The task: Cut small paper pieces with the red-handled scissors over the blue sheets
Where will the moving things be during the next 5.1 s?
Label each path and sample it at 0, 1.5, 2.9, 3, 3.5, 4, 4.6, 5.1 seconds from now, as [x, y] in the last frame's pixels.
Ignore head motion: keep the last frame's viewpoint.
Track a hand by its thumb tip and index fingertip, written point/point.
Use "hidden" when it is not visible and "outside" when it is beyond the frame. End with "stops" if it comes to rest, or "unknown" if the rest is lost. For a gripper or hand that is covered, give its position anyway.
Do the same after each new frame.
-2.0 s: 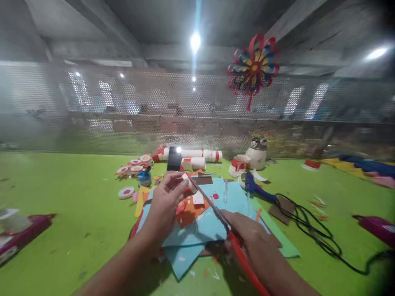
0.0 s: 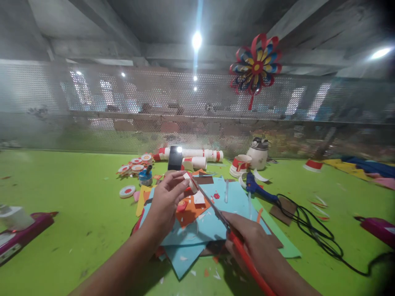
right hand: [228, 237]/[213, 225] [231, 235]/[216, 224] [232, 235]/[217, 218] [231, 234]/[217, 219] [228, 233]/[215, 217] [232, 235]/[216, 221] [231, 234]/[217, 216] [232, 234]/[216, 223]

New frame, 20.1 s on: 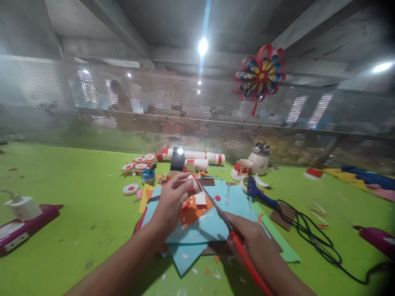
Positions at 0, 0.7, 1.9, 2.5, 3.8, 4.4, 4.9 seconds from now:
red-handled scissors: [228, 224] [229, 223] [228, 223] [229, 223] [234, 212] [237, 201] [238, 207]
small white paper cup base with red rim: [194, 184] [195, 183] [195, 182] [195, 182] [196, 183] [194, 184] [199, 196]
left hand: [195, 180]/[193, 176] [197, 181]/[193, 176] [197, 180]/[192, 174] [197, 181]/[192, 174] [195, 182]/[193, 171] [191, 179]/[195, 177] [208, 203]/[203, 182]
right hand: [233, 234]/[217, 223] [231, 230]/[218, 215] [233, 233]/[219, 214] [234, 232]/[219, 214] [237, 221]/[225, 212] [230, 209]/[230, 205] [239, 212]/[239, 204]

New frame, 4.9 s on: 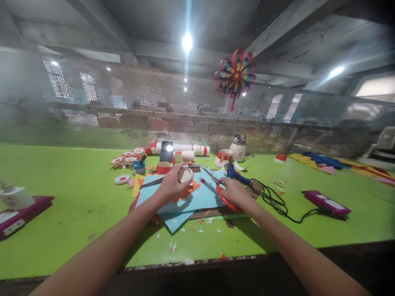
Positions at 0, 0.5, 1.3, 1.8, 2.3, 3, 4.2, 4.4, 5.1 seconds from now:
red-handled scissors: [218, 184] [223, 188] [221, 179] [216, 194] [212, 195] [211, 197] [208, 200] [208, 203] [208, 206]
small white paper cup base with red rim: [185, 175] [189, 175] [180, 168] [179, 167] [177, 170] [183, 166] [176, 174] [176, 176] [175, 180]
left hand: [192, 180]/[188, 165] [196, 180]/[194, 170] [177, 164]/[184, 164] [175, 162]/[183, 158] [174, 162]/[181, 159] [184, 163]/[191, 166] [178, 162]/[182, 170] [180, 163]/[180, 176] [181, 166]/[180, 180]
right hand: [219, 188]/[219, 182] [226, 192]/[227, 187] [219, 183]/[219, 177] [209, 198]/[209, 191] [209, 202]/[208, 192] [210, 203]/[209, 193] [206, 209]/[205, 199] [206, 211]/[204, 202] [213, 214]/[203, 205]

